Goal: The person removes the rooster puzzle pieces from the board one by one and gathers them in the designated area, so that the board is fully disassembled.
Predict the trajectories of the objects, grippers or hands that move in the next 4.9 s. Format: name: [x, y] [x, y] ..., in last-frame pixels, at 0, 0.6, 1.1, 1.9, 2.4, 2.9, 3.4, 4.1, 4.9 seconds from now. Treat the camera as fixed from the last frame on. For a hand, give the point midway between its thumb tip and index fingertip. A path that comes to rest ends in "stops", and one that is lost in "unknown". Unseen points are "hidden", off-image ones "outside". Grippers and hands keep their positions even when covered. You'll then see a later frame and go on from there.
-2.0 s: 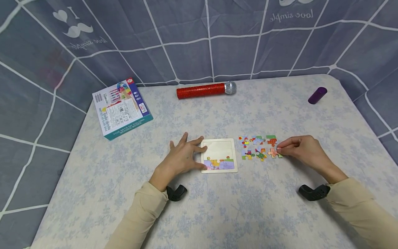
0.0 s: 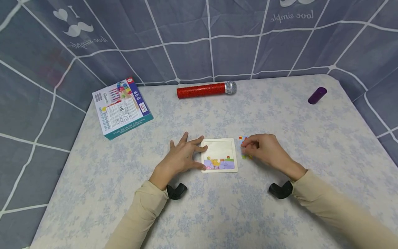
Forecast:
purple and pink corner puzzle piece: [208, 165] [208, 165] [209, 165] [210, 164] [236, 165] [247, 169] [248, 169] [249, 170] hidden
right hand: [242, 150] [212, 162] [211, 164] [213, 162] [238, 164] [250, 167] [251, 166] [251, 167] [224, 164]

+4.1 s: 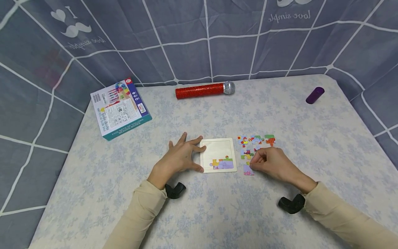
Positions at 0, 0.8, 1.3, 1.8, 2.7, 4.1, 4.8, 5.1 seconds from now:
yellow and purple puzzle piece: [216, 165] [216, 165] [217, 164] [217, 165] [244, 166] [263, 169] stops
right hand: [250, 166] [223, 163] [221, 166] [222, 165] [248, 163] [266, 166] [261, 159] [243, 157]

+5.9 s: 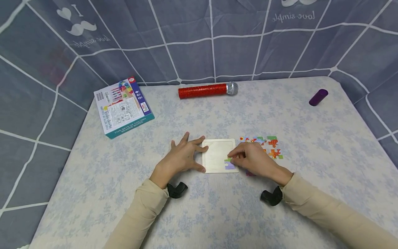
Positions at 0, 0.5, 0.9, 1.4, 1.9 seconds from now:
purple and green corner puzzle piece: [229, 165] [234, 163] [260, 166] [281, 170] hidden
right hand: [228, 160] [234, 157] [258, 159] [279, 162] unknown

